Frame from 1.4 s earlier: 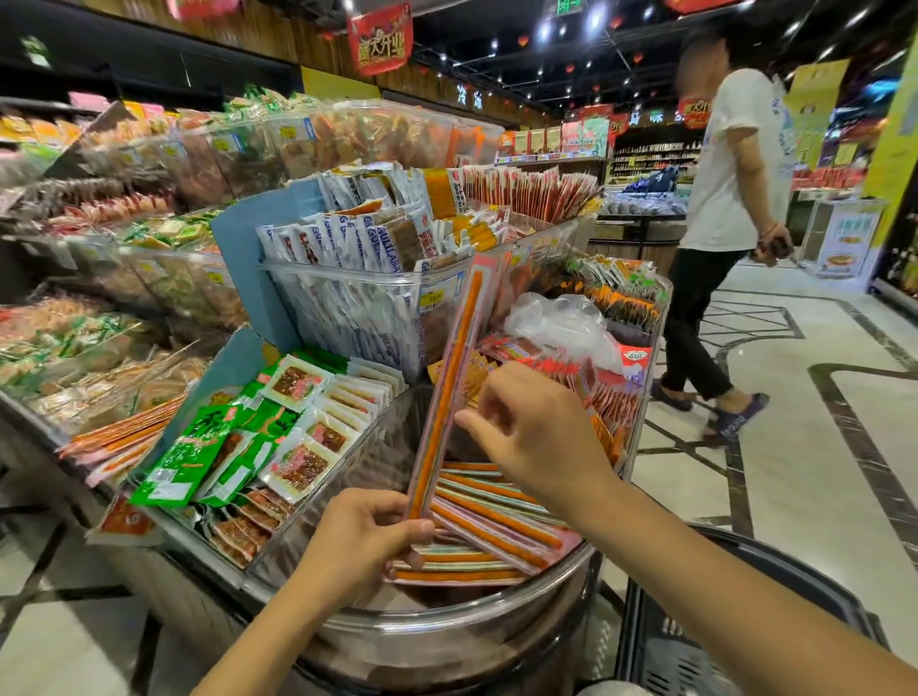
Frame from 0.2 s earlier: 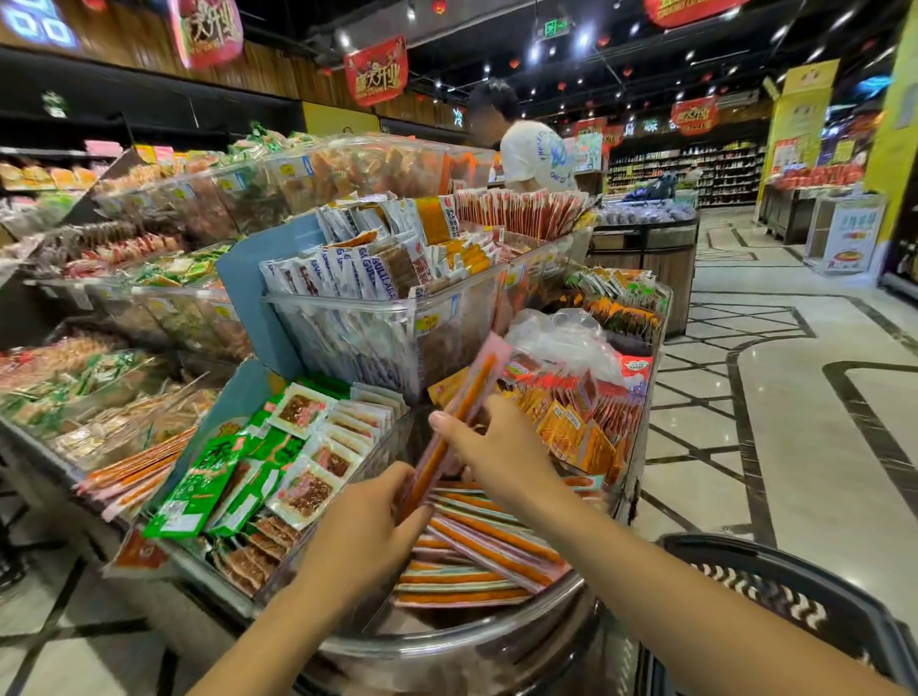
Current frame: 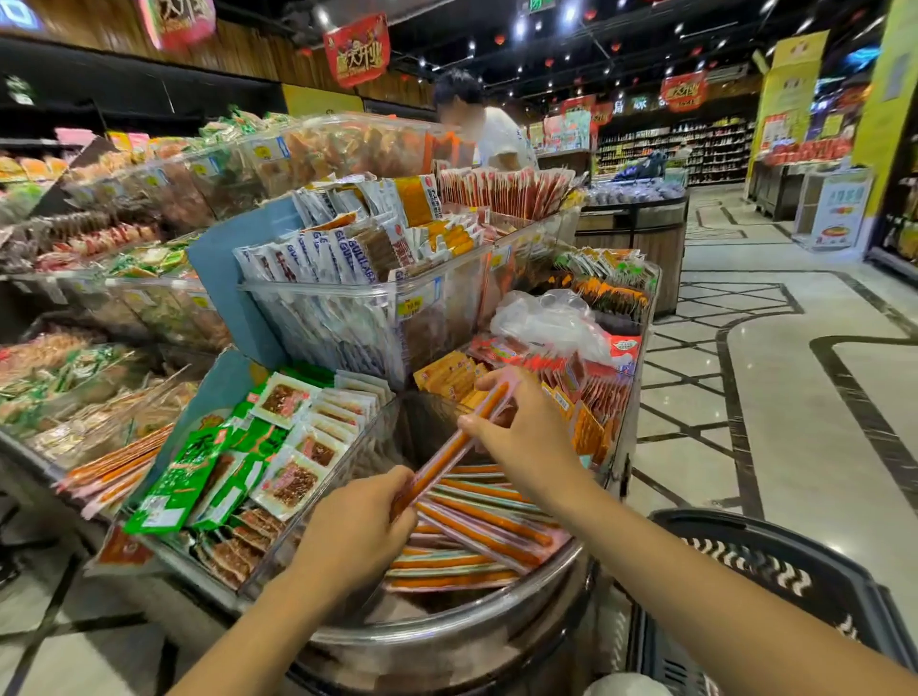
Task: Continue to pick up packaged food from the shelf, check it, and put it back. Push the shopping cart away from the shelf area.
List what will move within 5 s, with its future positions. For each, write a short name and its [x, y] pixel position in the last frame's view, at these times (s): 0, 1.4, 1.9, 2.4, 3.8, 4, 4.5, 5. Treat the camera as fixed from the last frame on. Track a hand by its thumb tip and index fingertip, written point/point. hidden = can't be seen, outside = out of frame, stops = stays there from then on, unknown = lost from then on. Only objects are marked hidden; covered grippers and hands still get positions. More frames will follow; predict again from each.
long orange snack stick in pink wrapper: [453, 449] [491, 476] [437, 510] [437, 510] hidden hidden hidden hidden
left hand: [420, 497]/[416, 493] [447, 501]/[458, 475] [420, 498]/[397, 449] [412, 500]/[376, 430] [710, 366]/[661, 341] outside/[867, 347] outside/[907, 388] [800, 502]/[749, 462]
right hand: [460, 414]/[476, 393] [528, 474]/[545, 476] [454, 505]/[473, 442] [433, 501]/[455, 420] [759, 403]/[786, 383] outside outside [913, 548]/outside

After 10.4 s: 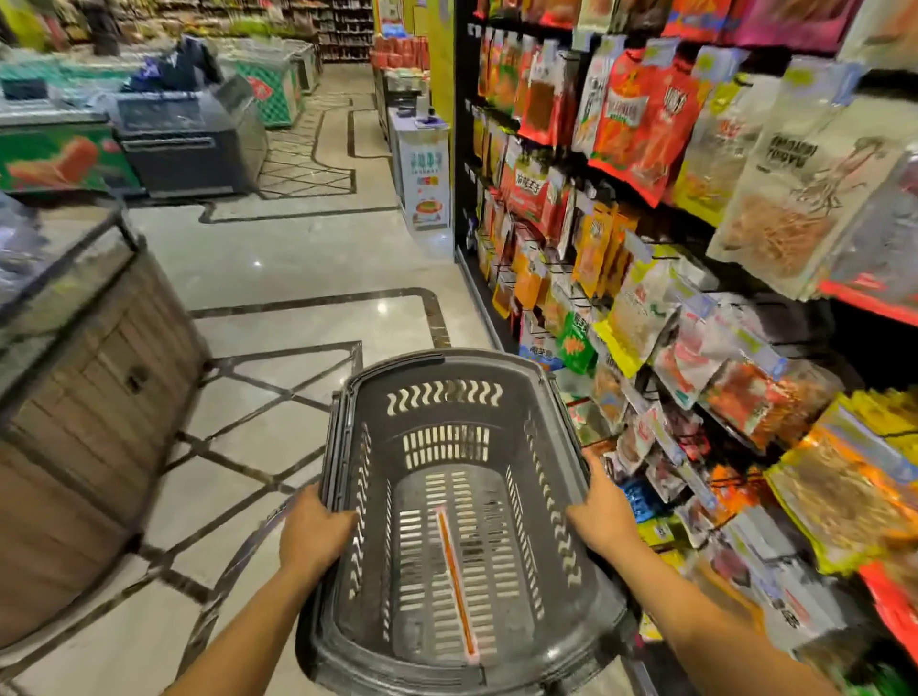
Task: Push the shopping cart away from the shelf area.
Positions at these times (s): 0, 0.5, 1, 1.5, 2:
black plastic shopping basket: [459, 524] [461, 375] [459, 293] [439, 268] [440, 301]
left hand: [370, 508]/[352, 493] [392, 363]/[376, 356] [410, 284]/[395, 282] [402, 261]/[391, 263] [412, 301]/[403, 298]
right hand: [562, 503]/[583, 447] [521, 362]/[545, 335] [513, 289]/[525, 268] [484, 269]/[498, 255] [474, 301]/[486, 297]

